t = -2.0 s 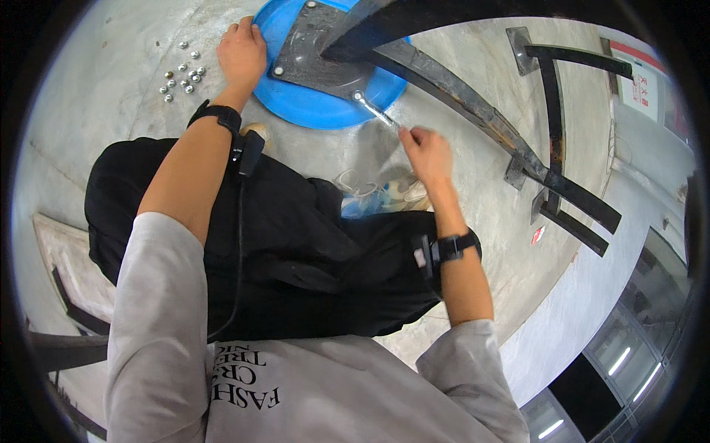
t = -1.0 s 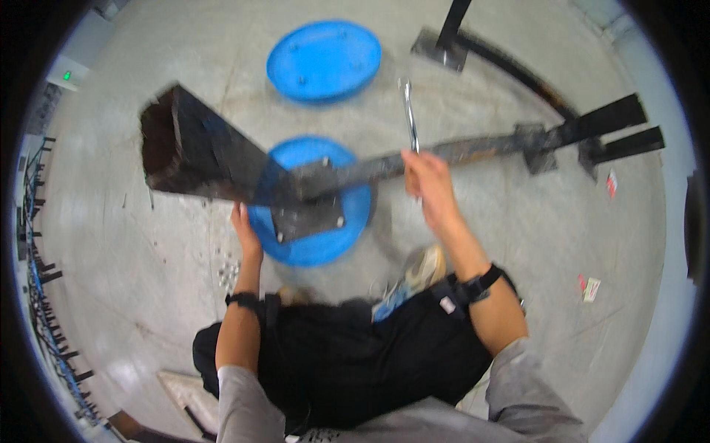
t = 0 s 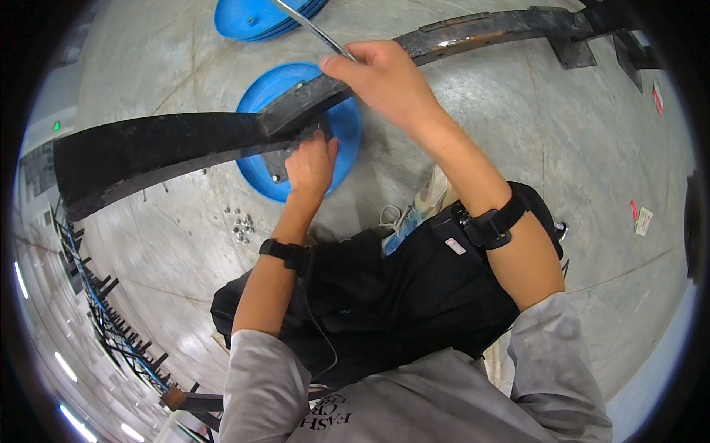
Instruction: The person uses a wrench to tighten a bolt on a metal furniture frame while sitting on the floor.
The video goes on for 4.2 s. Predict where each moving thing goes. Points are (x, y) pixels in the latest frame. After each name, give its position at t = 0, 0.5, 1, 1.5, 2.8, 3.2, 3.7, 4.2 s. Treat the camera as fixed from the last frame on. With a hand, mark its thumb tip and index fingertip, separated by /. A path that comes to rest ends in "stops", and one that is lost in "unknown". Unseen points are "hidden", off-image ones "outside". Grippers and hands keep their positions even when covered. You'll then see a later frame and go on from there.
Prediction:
silver combination wrench: (315, 30) (306, 41) (306, 51) (363, 183) (297, 152) (307, 163) (328, 170) (336, 171)
left hand: (335, 145)/(322, 150) (332, 148)/(319, 147) (338, 145)/(323, 151) (287, 211)/(285, 215) (276, 204)/(272, 191) (285, 211)/(283, 193) (286, 197)/(285, 182) (303, 193)/(296, 180)
right hand: (328, 67)/(343, 81) (324, 78)/(339, 88) (319, 81)/(340, 94) (389, 173)/(410, 177) (316, 160)/(328, 159) (331, 167)/(341, 167) (344, 176)/(353, 175) (358, 178)/(365, 182)

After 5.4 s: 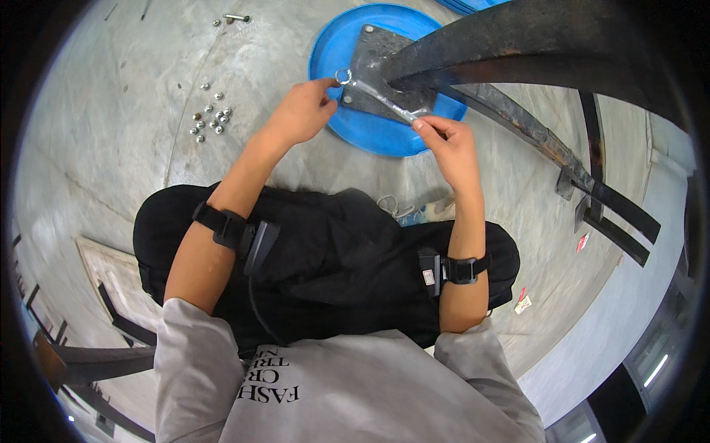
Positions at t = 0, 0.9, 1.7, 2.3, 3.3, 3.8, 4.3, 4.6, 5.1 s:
silver combination wrench: (384, 100) (371, 128) (360, 144) (379, 129) (386, 106) (389, 123) (383, 125) (392, 104) (376, 126)
left hand: (333, 102)/(337, 87) (328, 97)/(339, 77) (337, 102)/(346, 90) (334, 105)/(345, 89) (334, 109)/(339, 102) (332, 102)/(343, 87) (331, 108)/(344, 90) (336, 103)/(344, 86) (343, 94)/(351, 75)
right hand: (419, 125)/(416, 129) (386, 151)/(383, 162) (363, 167)/(366, 177) (397, 150)/(400, 155) (410, 127)/(413, 132) (414, 144)/(411, 150) (402, 146)/(402, 150) (419, 122)/(422, 119) (391, 155)/(388, 157)

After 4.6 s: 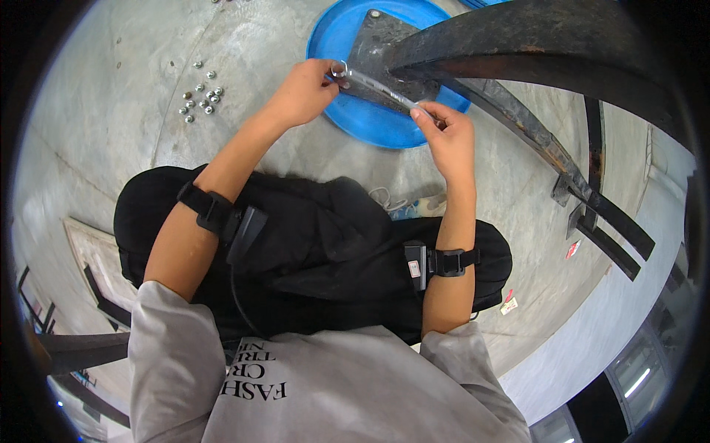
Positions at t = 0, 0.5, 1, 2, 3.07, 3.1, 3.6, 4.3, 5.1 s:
silver combination wrench: (390, 94) (372, 116) (340, 137) (342, 135) (389, 104) (389, 105) (403, 127) (347, 141) (348, 139)
left hand: (332, 89)/(342, 72) (339, 80)/(350, 62) (332, 94)/(345, 77) (328, 96)/(343, 76) (337, 96)/(344, 78) (337, 94)/(345, 78) (356, 83)/(371, 78) (351, 84)/(358, 79) (326, 92)/(343, 79)
right hand: (417, 115)/(420, 112) (386, 147)/(382, 149) (335, 163)/(330, 166) (337, 158)/(337, 168) (420, 112)/(419, 116) (421, 112)/(419, 116) (432, 143)/(427, 143) (355, 144)/(349, 144) (346, 138)/(342, 140)

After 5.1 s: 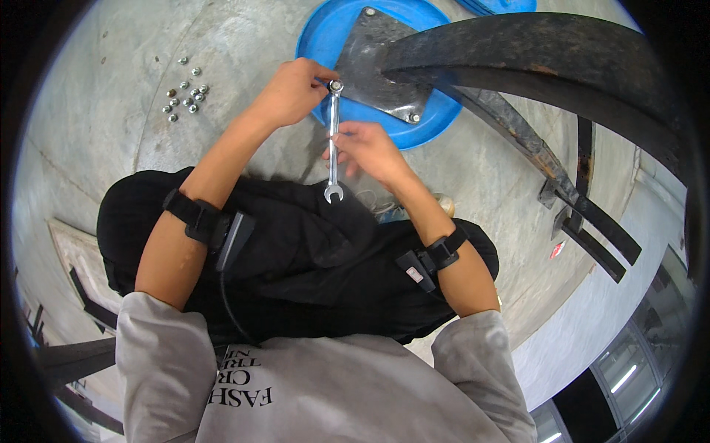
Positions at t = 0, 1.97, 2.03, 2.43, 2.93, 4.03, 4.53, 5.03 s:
silver combination wrench: (334, 140) (367, 122) (374, 116) (375, 93) (341, 136) (378, 86) (341, 136) (346, 138)
left hand: (312, 91)/(331, 78) (326, 88)/(337, 77) (325, 88)/(337, 76) (322, 78)/(339, 60) (327, 85)/(339, 69) (332, 77)/(336, 64) (319, 86)/(336, 73) (318, 89)/(337, 75)
right hand: (332, 139)/(328, 141) (367, 135)/(372, 140) (380, 126)/(387, 128) (391, 115)/(391, 114) (342, 146)/(335, 151) (394, 108)/(399, 110) (347, 153)/(345, 160) (350, 154)/(351, 165)

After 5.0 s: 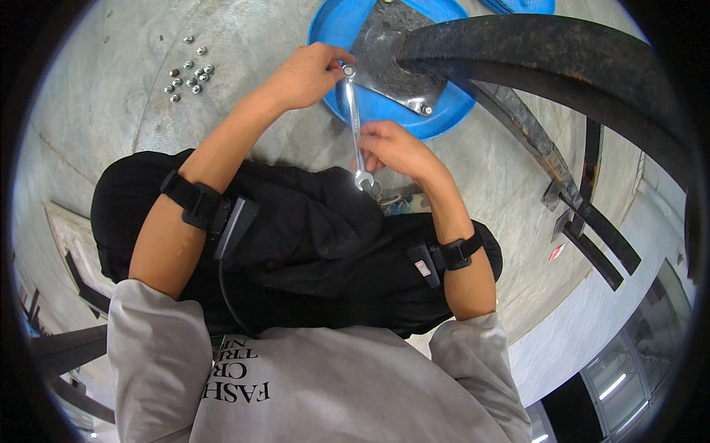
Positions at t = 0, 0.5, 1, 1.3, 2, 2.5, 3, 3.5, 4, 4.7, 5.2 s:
silver combination wrench: (356, 125) (358, 122) (389, 92) (389, 92) (377, 91) (364, 111) (355, 126) (354, 126) (353, 125) (351, 125) (387, 88)
left hand: (330, 74)/(350, 61) (327, 75)/(345, 62) (326, 73)/(344, 61) (332, 70)/(346, 60) (339, 49)/(349, 40) (320, 37)/(324, 31) (338, 71)/(353, 61) (329, 76)/(347, 63) (333, 78)/(349, 62) stops
right hand: (359, 142)/(359, 154) (359, 145)/(366, 152) (417, 112)/(419, 106) (412, 111)/(421, 106) (382, 112)/(384, 124) (375, 139)/(375, 141) (355, 141)/(352, 147) (353, 139)/(350, 145) (353, 138)/(351, 144) (350, 137)/(349, 144) (406, 101)/(412, 99)

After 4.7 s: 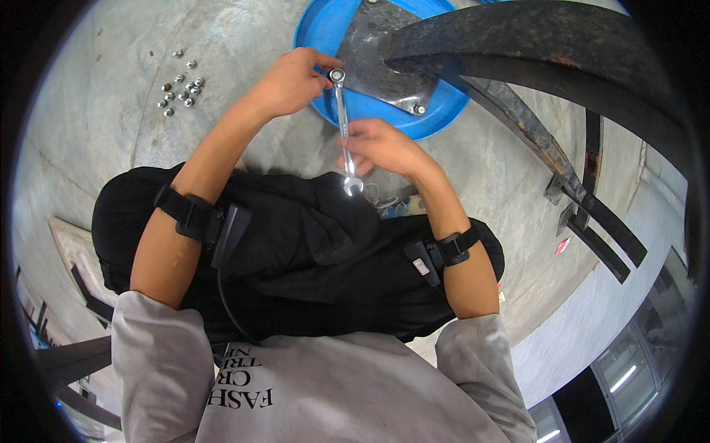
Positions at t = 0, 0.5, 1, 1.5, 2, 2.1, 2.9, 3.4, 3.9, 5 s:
silver combination wrench: (344, 130) (378, 89) (360, 117) (348, 129) (379, 94) (380, 85) (356, 126) (357, 124) (378, 92) (353, 129)
left hand: (321, 83)/(337, 67) (325, 79)/(337, 67) (324, 68)/(338, 52) (324, 80)/(335, 66) (322, 81)/(332, 65) (325, 80)/(334, 68) stops
right hand: (344, 142)/(343, 149) (399, 101)/(405, 99) (364, 135)/(366, 144) (347, 144)/(349, 154) (399, 110)/(402, 108) (404, 104)/(407, 98) (361, 133)/(359, 146) (363, 131)/(360, 146) (398, 102)/(404, 103) (352, 136)/(353, 146)

